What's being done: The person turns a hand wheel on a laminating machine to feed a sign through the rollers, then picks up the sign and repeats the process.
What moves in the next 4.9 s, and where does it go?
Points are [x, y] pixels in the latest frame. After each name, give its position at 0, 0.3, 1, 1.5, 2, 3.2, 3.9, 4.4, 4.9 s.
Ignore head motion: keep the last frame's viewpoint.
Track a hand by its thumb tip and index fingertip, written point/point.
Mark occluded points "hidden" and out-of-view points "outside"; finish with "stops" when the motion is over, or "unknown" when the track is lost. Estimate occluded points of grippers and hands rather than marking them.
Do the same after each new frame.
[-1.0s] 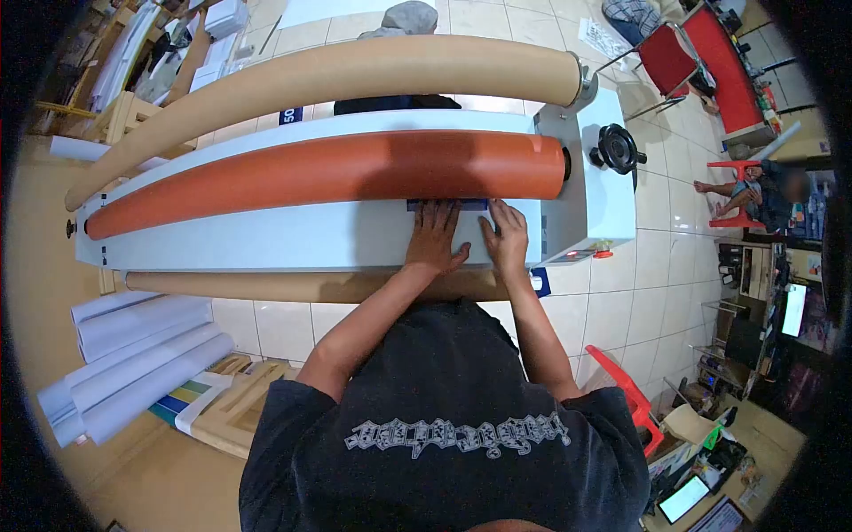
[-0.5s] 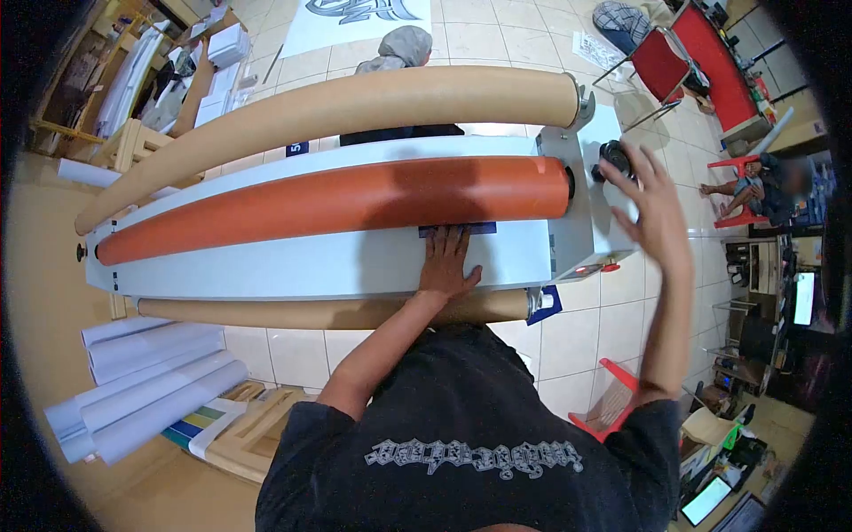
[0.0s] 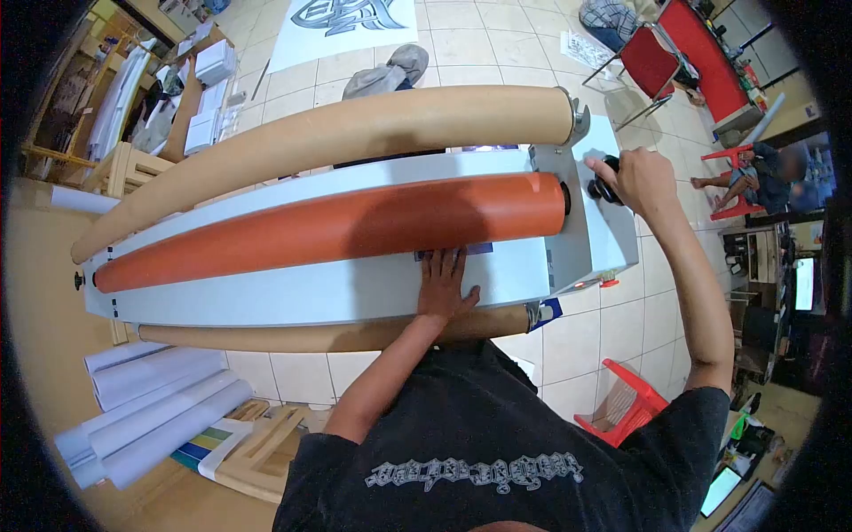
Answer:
left hand: [476, 289]/[461, 247] [475, 287]/[460, 246] [476, 289]/[459, 261] [477, 290]/[459, 262] [475, 288]/[459, 261] [474, 285]/[458, 263] [476, 286]/[460, 272] [475, 287]/[458, 260] [475, 286]/[457, 247]
right hand: [596, 168]/[631, 167] [598, 164]/[600, 155] [627, 160]/[642, 169] [605, 138]/[607, 138] [604, 155]/[598, 142] [438, 195]/[438, 174] [459, 215]/[458, 199] [460, 194]/[458, 179] [462, 172]/[459, 154]

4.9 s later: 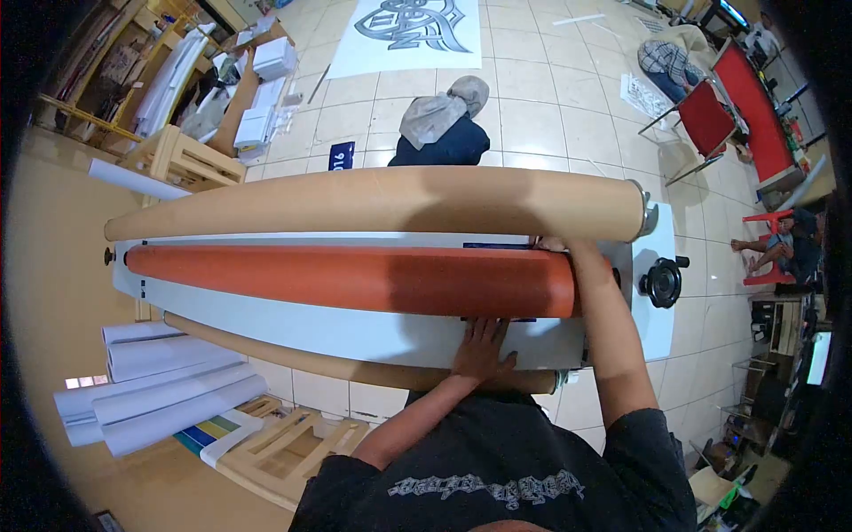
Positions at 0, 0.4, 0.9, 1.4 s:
left hand: [514, 354]/[505, 315] [514, 356]/[506, 315] [515, 358]/[508, 320] [472, 362]/[460, 333]
right hand: [521, 239]/[520, 219] [536, 250]/[534, 236] [536, 249]/[537, 240] [564, 267]/[571, 259]

